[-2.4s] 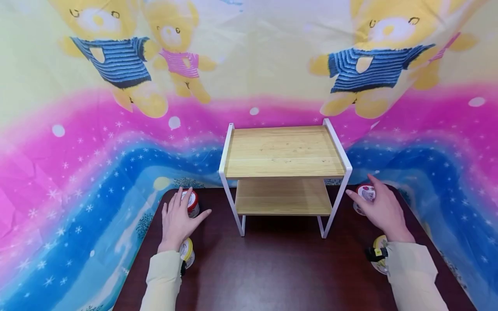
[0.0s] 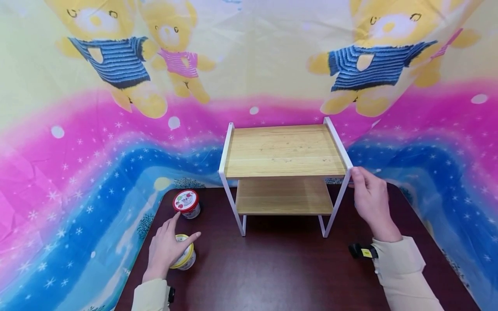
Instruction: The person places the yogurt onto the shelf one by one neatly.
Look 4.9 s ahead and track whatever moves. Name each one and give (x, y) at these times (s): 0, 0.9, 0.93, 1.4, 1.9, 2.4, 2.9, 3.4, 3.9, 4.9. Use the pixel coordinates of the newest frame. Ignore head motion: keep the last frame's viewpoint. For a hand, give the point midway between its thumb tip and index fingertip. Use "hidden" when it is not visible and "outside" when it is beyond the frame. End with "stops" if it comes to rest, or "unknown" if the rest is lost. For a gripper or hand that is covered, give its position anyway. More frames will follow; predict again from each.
yogurt cup with yellow lid: (184, 251) (184, 251) (184, 251) (185, 250) (184, 249) (186, 247) (187, 239) (189, 232) (191, 227) (193, 218)
left hand: (190, 223) (191, 240) (191, 241) (187, 245) (186, 246) (187, 243) (187, 236) (190, 228) (192, 223) (195, 214)
right hand: (354, 170) (345, 174) (345, 174) (344, 179) (345, 183) stops

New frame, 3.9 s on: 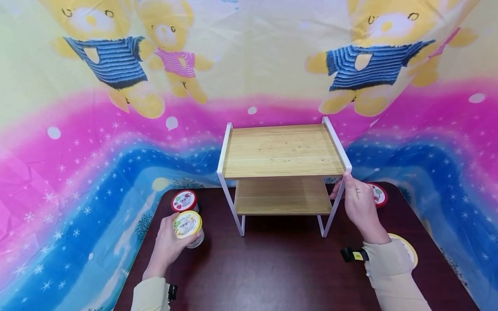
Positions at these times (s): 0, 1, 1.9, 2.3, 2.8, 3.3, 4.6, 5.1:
yogurt cup with yellow lid: (189, 228) (191, 219) (195, 212) (197, 210) (197, 211) (200, 209) (208, 205) (213, 205)
left hand: (190, 224) (193, 215) (198, 207) (200, 206) (200, 206) (203, 206) (212, 203) (219, 204)

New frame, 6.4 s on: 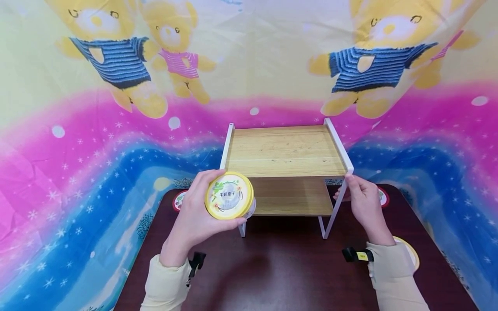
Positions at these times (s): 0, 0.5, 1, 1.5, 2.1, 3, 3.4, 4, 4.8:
yogurt cup with yellow lid: (231, 196) (234, 189) (235, 182) (235, 174) (236, 164) (237, 149) (239, 145) (244, 144) (244, 143)
left hand: (237, 196) (241, 189) (242, 183) (242, 173) (243, 163) (244, 147) (244, 141) (249, 137) (247, 136)

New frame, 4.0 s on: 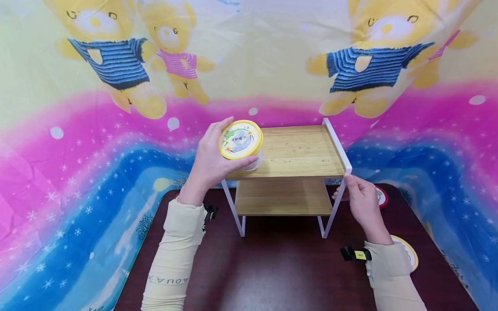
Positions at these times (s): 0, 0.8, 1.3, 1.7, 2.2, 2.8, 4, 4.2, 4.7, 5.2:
left hand: (247, 137) (246, 136) (246, 135) (247, 134) (247, 134) (248, 134) (237, 130) (234, 131) (228, 132) (222, 138)

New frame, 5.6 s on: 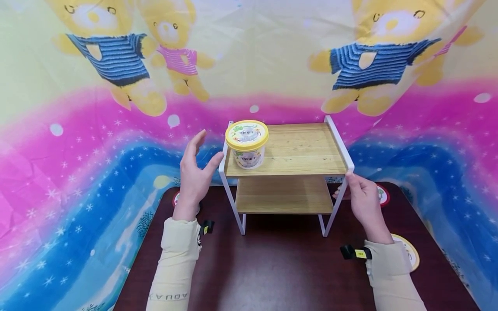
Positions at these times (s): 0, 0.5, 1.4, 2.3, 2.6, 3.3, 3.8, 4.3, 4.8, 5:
left hand: (215, 142) (208, 150) (195, 157) unknown

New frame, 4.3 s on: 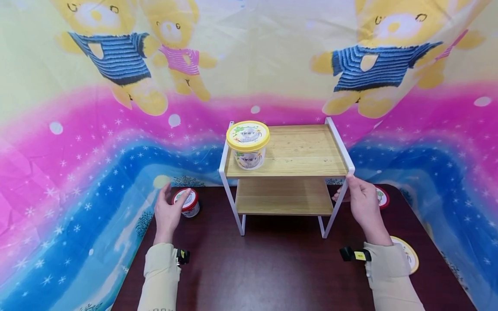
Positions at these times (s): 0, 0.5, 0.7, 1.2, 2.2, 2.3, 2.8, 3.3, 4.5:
left hand: (179, 186) (179, 190) (180, 190) (179, 181) (185, 192) (184, 194) (182, 199) stops

